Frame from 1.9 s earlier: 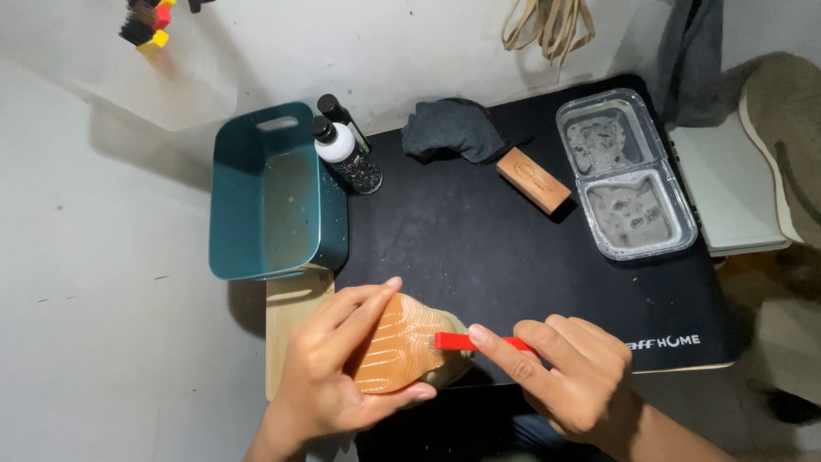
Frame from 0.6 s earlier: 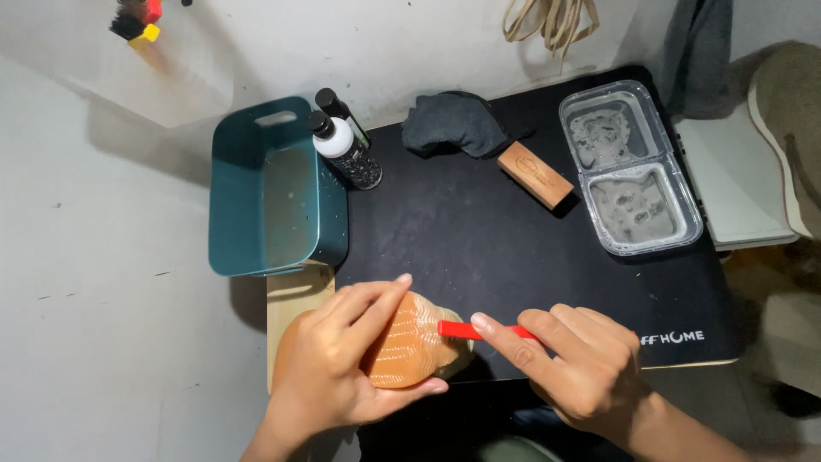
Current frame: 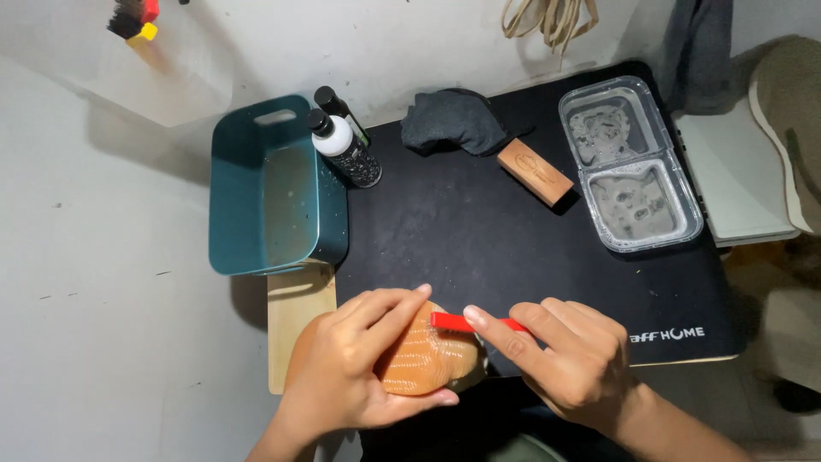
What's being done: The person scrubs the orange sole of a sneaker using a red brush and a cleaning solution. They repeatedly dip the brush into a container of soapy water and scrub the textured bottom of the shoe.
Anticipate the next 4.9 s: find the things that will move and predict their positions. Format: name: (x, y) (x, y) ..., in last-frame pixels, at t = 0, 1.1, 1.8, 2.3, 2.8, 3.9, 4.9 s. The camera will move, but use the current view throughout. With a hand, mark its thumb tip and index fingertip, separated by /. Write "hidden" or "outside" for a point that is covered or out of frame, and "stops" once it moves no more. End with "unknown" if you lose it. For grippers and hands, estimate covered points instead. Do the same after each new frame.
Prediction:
green sneaker with orange sole: (398, 349) (388, 345) (393, 341) (397, 331) (401, 334) (405, 334) (395, 324)
red cleaning brush: (508, 326) (555, 338) (543, 320) (538, 326) (542, 312) (543, 298) (532, 295)
left hand: (459, 403)/(431, 291) (443, 404)/(388, 292) (463, 394)/(420, 296) (471, 379)/(424, 285) (473, 386)/(425, 285) (477, 384)/(425, 282) (463, 369)/(393, 266)
right hand: (513, 333)/(473, 310) (550, 339)/(541, 329) (495, 300)/(543, 340) (499, 303)/(540, 344) (503, 286)/(541, 333) (516, 268)/(537, 314) (516, 265)/(537, 312)

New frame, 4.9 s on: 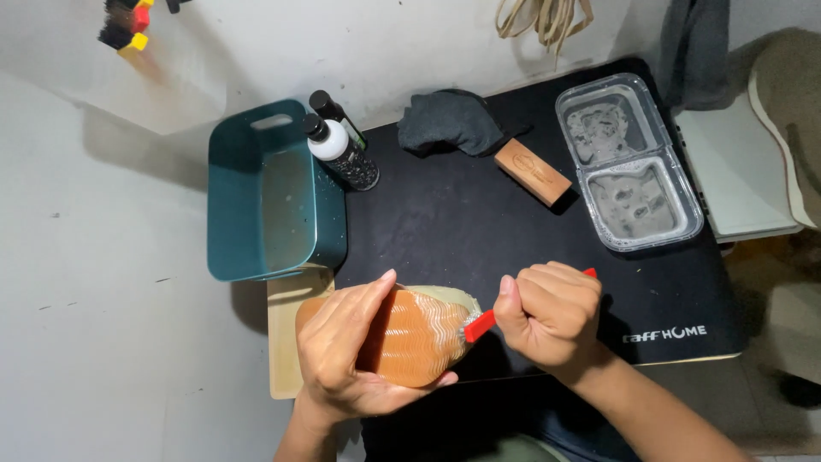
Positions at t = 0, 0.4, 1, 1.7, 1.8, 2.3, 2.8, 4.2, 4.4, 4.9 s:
green sneaker with orange sole: (391, 336) (398, 349) (395, 350) (408, 281) (412, 279) (441, 268) (460, 271) (485, 255) (476, 247) (465, 235)
red cleaning brush: (529, 304) (535, 296) (540, 309) (545, 248) (566, 226) (594, 199) (598, 200) (599, 253) (601, 275) (571, 282)
left hand: (460, 381)/(388, 278) (466, 399)/(396, 295) (462, 394)/(386, 301) (471, 323)/(383, 233) (473, 325)/(386, 229) (492, 316)/(415, 214) (508, 328)/(443, 214) (539, 319)/(496, 200) (535, 321)/(504, 193) (582, 390)/(569, 320)
right hand: (512, 275)/(535, 322) (519, 265)/(538, 314) (521, 276)/(545, 326) (528, 208)/(553, 267) (556, 183)/(584, 247) (562, 159)/(592, 225) (545, 169)/(596, 226) (556, 307)/(534, 213) (524, 314)/(536, 206) (523, 278)/(558, 205)

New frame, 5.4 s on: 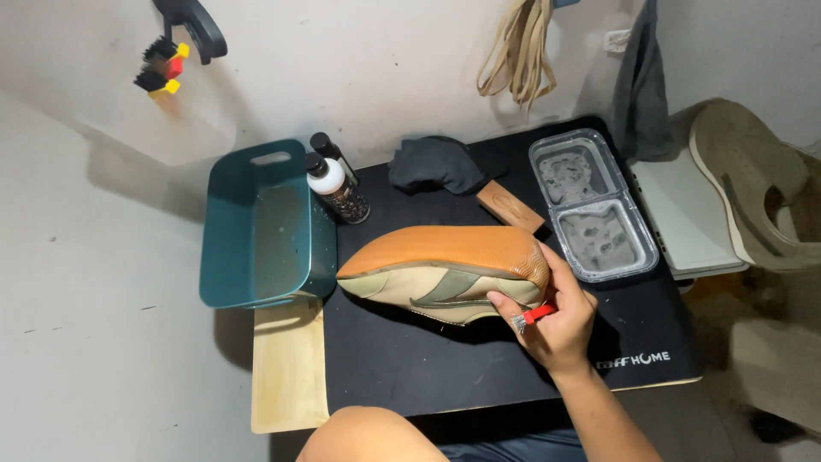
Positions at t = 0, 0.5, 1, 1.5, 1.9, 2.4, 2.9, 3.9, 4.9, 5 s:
green sneaker with orange sole: (446, 271) (441, 269) (440, 277) (436, 279) (436, 281) (435, 282) (453, 278) (440, 302) (428, 295) (429, 297)
red cleaning brush: (540, 313) (537, 315) (536, 320) (535, 326) (538, 336) (536, 342) (536, 365) (502, 403) (483, 426) (482, 426)
left hand: outside (532, 355)/(522, 321) (438, 320)/(433, 251) (458, 325)/(435, 259) (458, 326)/(431, 268) (455, 329)/(429, 269) (446, 302)/(437, 249) (429, 349)/(425, 286) (425, 385)/(436, 354) (428, 380)/(436, 354)
right hand: (493, 290)/(535, 245) (495, 294)/(532, 253) (492, 297)/(533, 253) (489, 305)/(532, 255) (482, 317)/(531, 261) (484, 323)/(538, 262) (483, 328)/(555, 276) (449, 361)/(524, 293) (470, 368)/(535, 322) (473, 368)/(534, 325)

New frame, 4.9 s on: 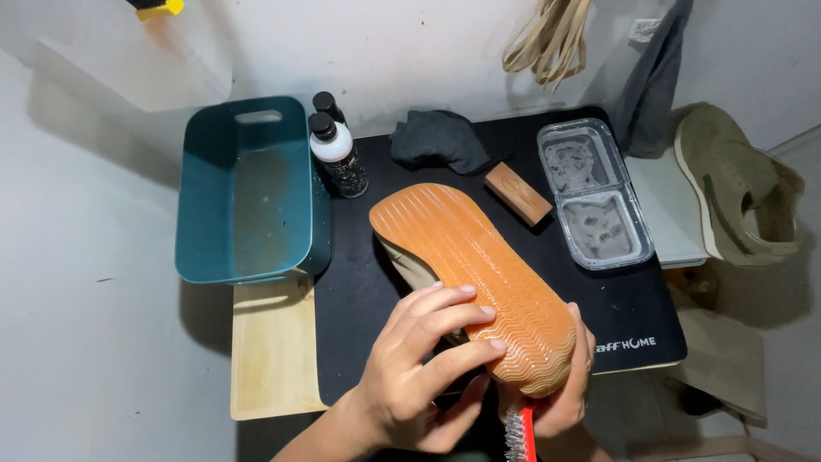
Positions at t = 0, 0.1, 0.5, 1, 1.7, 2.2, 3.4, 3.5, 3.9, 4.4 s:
green sneaker with orange sole: (472, 282) (474, 285) (477, 285) (480, 273) (473, 253) (475, 253) (438, 285) (431, 282) (456, 294) (445, 287)
red cleaning brush: (526, 418) (526, 418) (529, 405) (533, 384) (522, 357) (547, 378) (567, 334) (606, 290) (638, 235) (634, 235)
left hand: (482, 379)/(496, 347) (484, 374)/(496, 347) (485, 364)/(496, 334) (487, 343)/(506, 293) (482, 311)/(515, 216) (485, 317)/(526, 243) (423, 340)/(396, 268) (410, 328)/(388, 273) (488, 411)/(446, 325) (461, 371)/(405, 322)
right hand: (515, 360)/(572, 312) (521, 360)/(573, 316) (502, 360)/(567, 304) (498, 342)/(574, 291) (478, 336)/(539, 283) (495, 352)/(548, 304) (566, 345)/(546, 326) (619, 306)/(599, 276) (660, 262)/(651, 227) (660, 260)/(644, 232)

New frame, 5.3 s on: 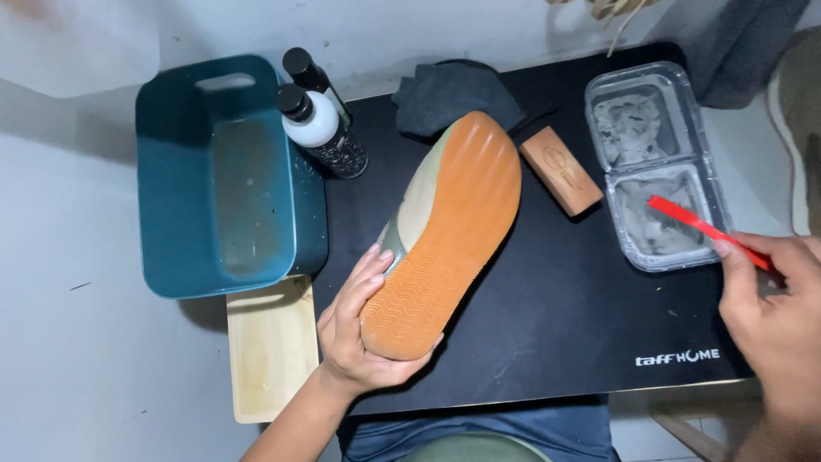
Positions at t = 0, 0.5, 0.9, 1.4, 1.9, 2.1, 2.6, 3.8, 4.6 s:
red cleaning brush: (718, 236) (676, 259) (468, 297) (469, 345) (487, 358) (465, 341) (465, 331) (467, 356) (479, 384)
left hand: (444, 337)/(378, 280) (444, 328)/(372, 270) (438, 324)/(374, 269) (431, 318)/(380, 274) (441, 334)/(385, 283) (440, 332)/(385, 282) (446, 329)/(391, 283) (453, 329)/(387, 282) (455, 336)/(391, 288)
right hand: (729, 237)/(735, 236) (652, 261)/(665, 280) (472, 301)/(480, 288) (508, 373)/(456, 321) (524, 390)/(467, 335) (509, 373)/(448, 322) (512, 368)/(450, 320) (501, 380)/(449, 337) (505, 404)/(461, 355)

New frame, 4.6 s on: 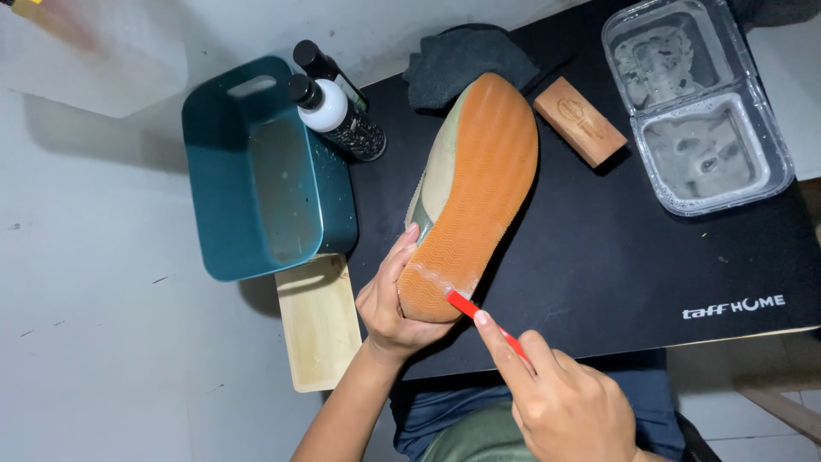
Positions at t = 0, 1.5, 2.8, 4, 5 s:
red cleaning brush: (500, 334) (449, 310) (491, 337) (476, 318) (485, 311)
left hand: (473, 289)/(406, 247) (437, 292)/(411, 249) (467, 299)/(413, 252) (458, 294)/(420, 253) (471, 286)/(417, 250)
right hand: (528, 352)/(479, 307) (483, 337)/(429, 295) (524, 356)/(467, 315) (508, 339)/(456, 299) (511, 332)/(462, 292)

